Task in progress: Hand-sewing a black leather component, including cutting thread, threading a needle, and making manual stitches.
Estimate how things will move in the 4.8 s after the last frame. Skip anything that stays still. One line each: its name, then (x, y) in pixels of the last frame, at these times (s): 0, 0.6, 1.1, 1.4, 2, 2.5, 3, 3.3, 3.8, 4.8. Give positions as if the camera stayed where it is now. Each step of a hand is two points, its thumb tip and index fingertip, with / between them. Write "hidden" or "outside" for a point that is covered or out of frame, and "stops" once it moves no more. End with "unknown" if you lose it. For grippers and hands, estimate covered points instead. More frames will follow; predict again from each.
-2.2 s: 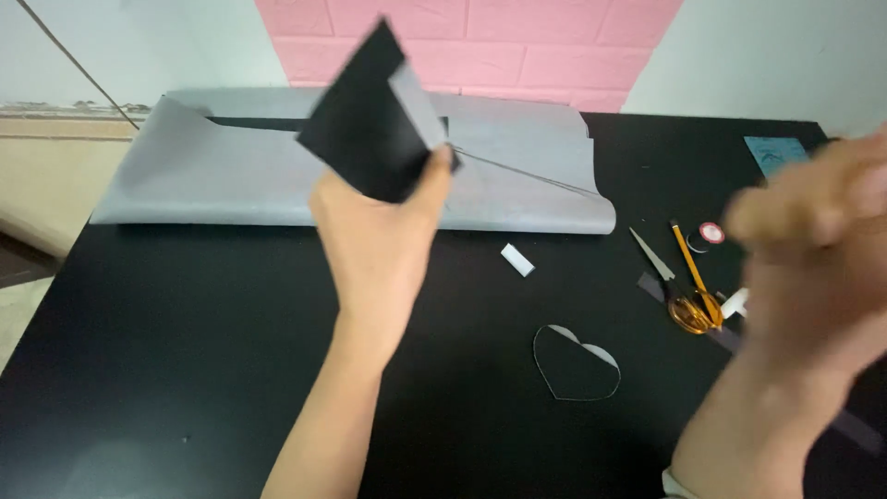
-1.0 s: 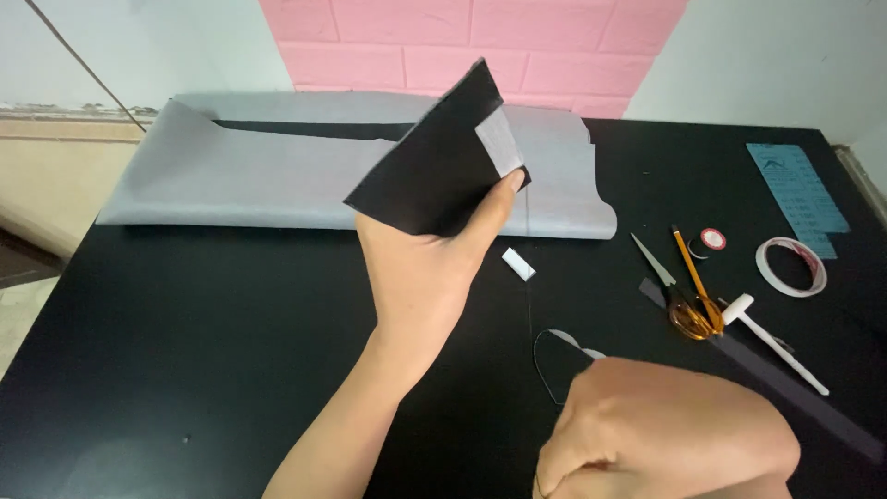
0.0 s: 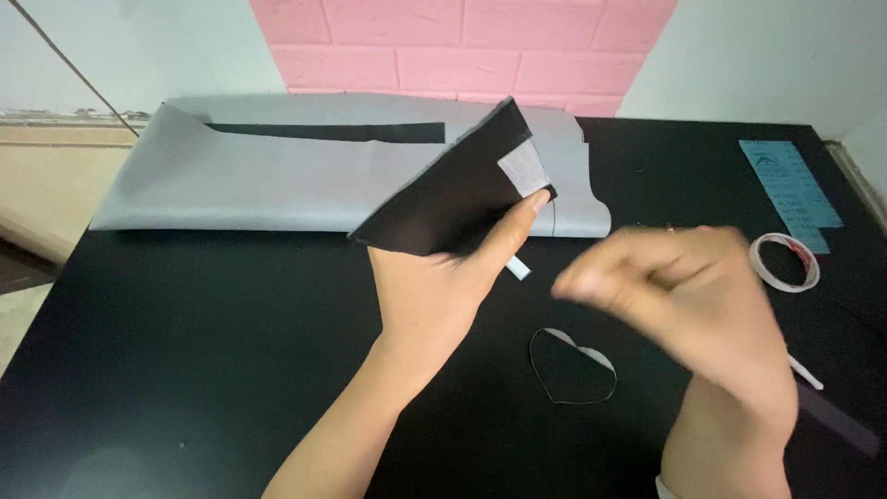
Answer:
black leather piece with grey strip: (460, 191) (466, 199) (449, 167) (445, 171) (441, 187) (443, 187) (447, 194) (506, 281) (589, 369) (469, 195)
sewing needle with black thread: hidden hidden hidden (699, 220) (594, 233) (587, 230) (594, 232) (602, 234) (599, 240) (595, 253)
left hand: (543, 197)/(528, 198) (550, 200)/(527, 223) (556, 204)/(542, 184) (552, 208)/(533, 180) (571, 216)/(550, 194) (571, 218)/(554, 200) (578, 221)/(559, 202) (569, 245)/(580, 236) (561, 267)/(591, 250) (589, 233)/(560, 200)
right hand: (566, 278)/(561, 291) (531, 418)/(526, 402) (749, 244)/(655, 232) (682, 240)/(678, 190) (612, 246)/(597, 237) (606, 239)/(602, 234) (610, 243)/(604, 234) (621, 242)/(605, 244) (656, 233)/(618, 236) (586, 268)/(609, 229)

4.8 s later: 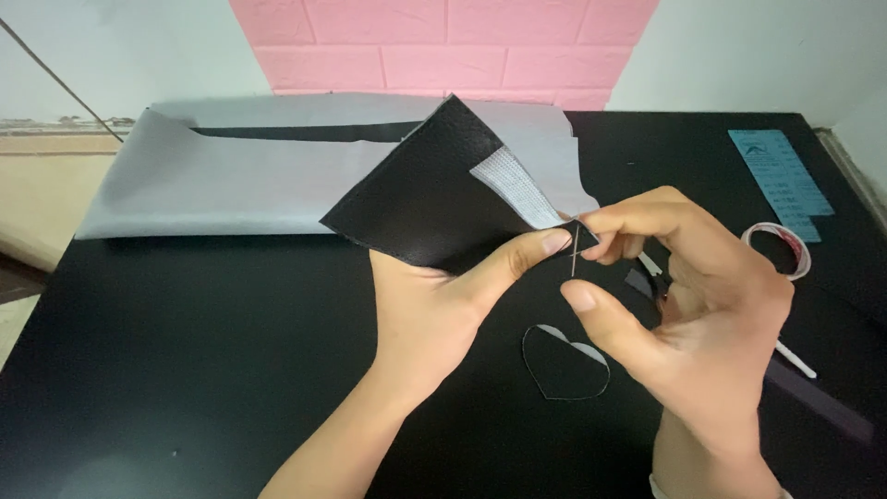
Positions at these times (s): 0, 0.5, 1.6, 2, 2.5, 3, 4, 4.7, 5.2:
black leather piece with grey strip: (446, 197) (452, 203) (483, 196) (444, 181) (481, 198) (486, 200) (481, 196) (475, 186) (476, 188)
sewing needle with black thread: (575, 252) (577, 259) (808, 141) hidden hidden hidden (608, 261) (645, 256) (673, 253)
left hand: (566, 233)/(536, 201) (571, 233)/(547, 217) (558, 269)/(542, 188) (529, 258)/(518, 182) (564, 268)/(555, 196) (574, 280)/(559, 196) (575, 278)/(560, 195) (572, 270)/(562, 203) (569, 263)/(554, 188)
right hand: (566, 268)/(589, 228) (575, 266)/(595, 238) (745, 243)/(779, 195) (764, 175)/(740, 170) (609, 244)/(579, 228) (654, 201)/(636, 208) (612, 260)/(611, 279) (625, 239)/(598, 213) (621, 267)/(620, 283)

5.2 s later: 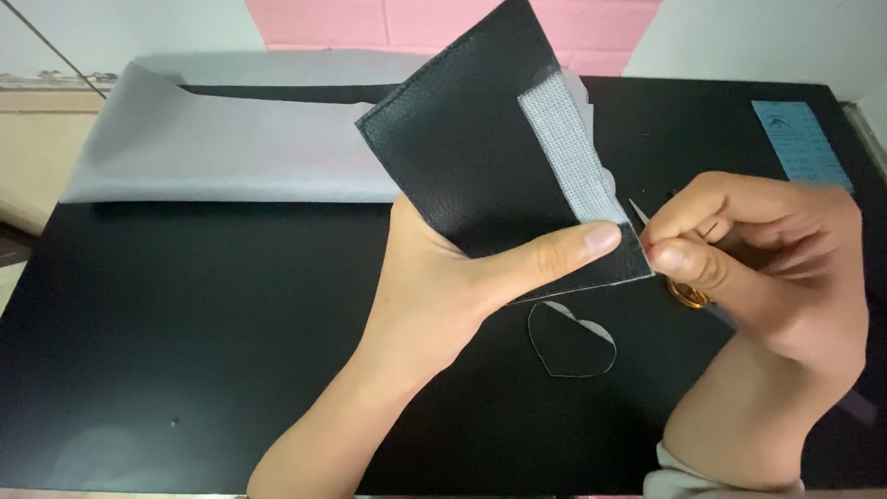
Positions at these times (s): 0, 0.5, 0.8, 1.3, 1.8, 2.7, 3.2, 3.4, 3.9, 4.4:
black leather piece with grey strip: (499, 150) (489, 145) (476, 138) (496, 150) (516, 171) (523, 173) (531, 178) (541, 183) (523, 175) (509, 165)
sewing needle with black thread: (710, 230) hidden hidden hidden (645, 247) (643, 243) (641, 255) (639, 255) (629, 242) (610, 233)
left hand: (606, 239)/(588, 152) (606, 239)/(583, 162) (592, 214)/(553, 126) (608, 224)/(580, 162) (622, 263)/(612, 183) (623, 264)/(611, 183) (625, 267)/(617, 178) (632, 267)/(619, 187) (620, 255)/(610, 175) (605, 244)/(593, 173)
right hand: (649, 244)/(646, 261) (642, 253)/(655, 281) (699, 192)/(645, 187) (706, 174)/(714, 107) (665, 210)/(669, 231) (693, 178)/(664, 233) (706, 189)/(655, 236) (676, 193)/(651, 250) (644, 206)/(638, 230) (612, 221)/(622, 226)

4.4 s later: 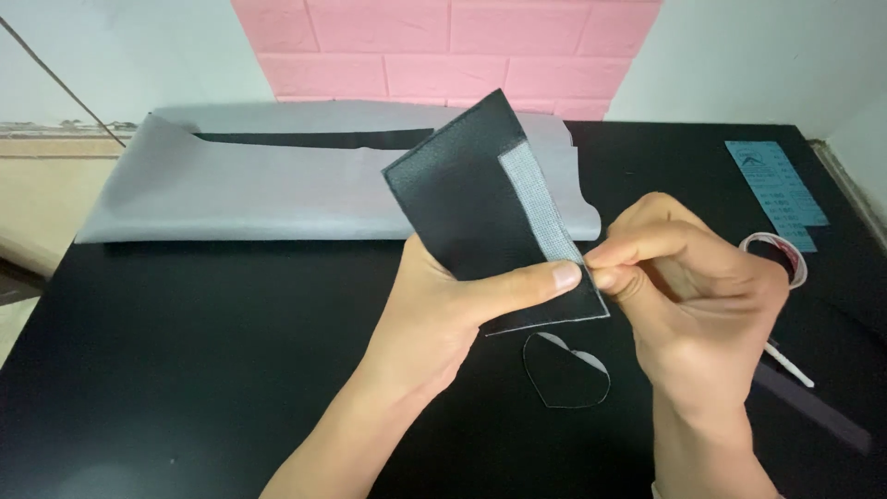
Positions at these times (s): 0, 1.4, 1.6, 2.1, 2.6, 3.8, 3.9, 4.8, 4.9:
black leather piece with grey strip: (492, 208) (494, 204) (453, 187) (508, 237) (476, 190) (462, 192) (448, 185) (468, 201) (443, 184)
sewing needle with black thread: (585, 265) (574, 243) hidden hidden hidden (575, 243) hidden hidden hidden
left hand: (575, 274)/(564, 214) (563, 254)/(542, 190) (519, 207)/(491, 185) (506, 222)/(519, 220) (549, 224)/(522, 254) (523, 209)/(506, 209) (512, 202)/(492, 182) (529, 210)/(509, 211) (508, 185)/(479, 133)
right hand: (586, 254)/(595, 259) (580, 229)/(583, 246) (609, 188)/(589, 199) (562, 269)/(597, 314) (654, 190)/(643, 196) (528, 236)/(525, 249) (519, 263)/(516, 271) (521, 285)/(528, 297) (507, 375)/(511, 381)

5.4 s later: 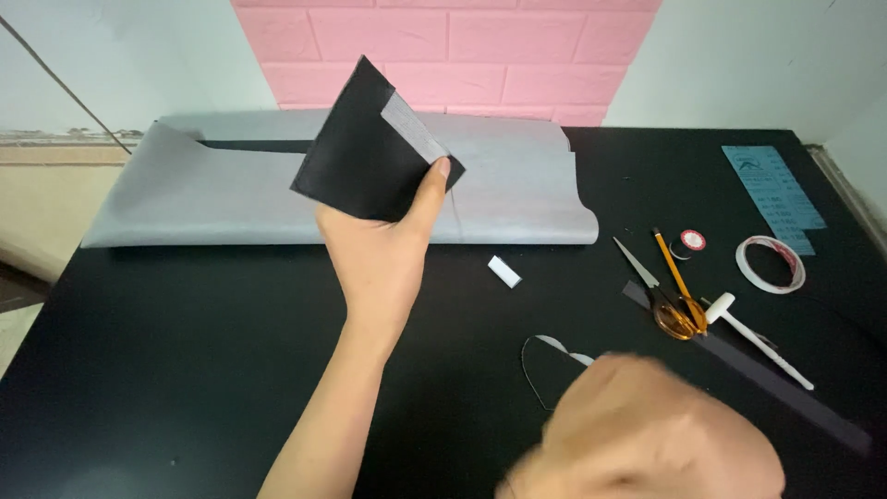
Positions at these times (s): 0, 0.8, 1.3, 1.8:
black leather piece with grey strip: (371, 152) (433, 194) (439, 201) (444, 205)
left hand: (445, 164)/(406, 146) (532, 235)/(501, 180) (542, 239)/(523, 207) (548, 252)/(530, 200)
right hand: outside (663, 245)/(673, 241) (584, 265)/(590, 259) (590, 266)/(599, 260)

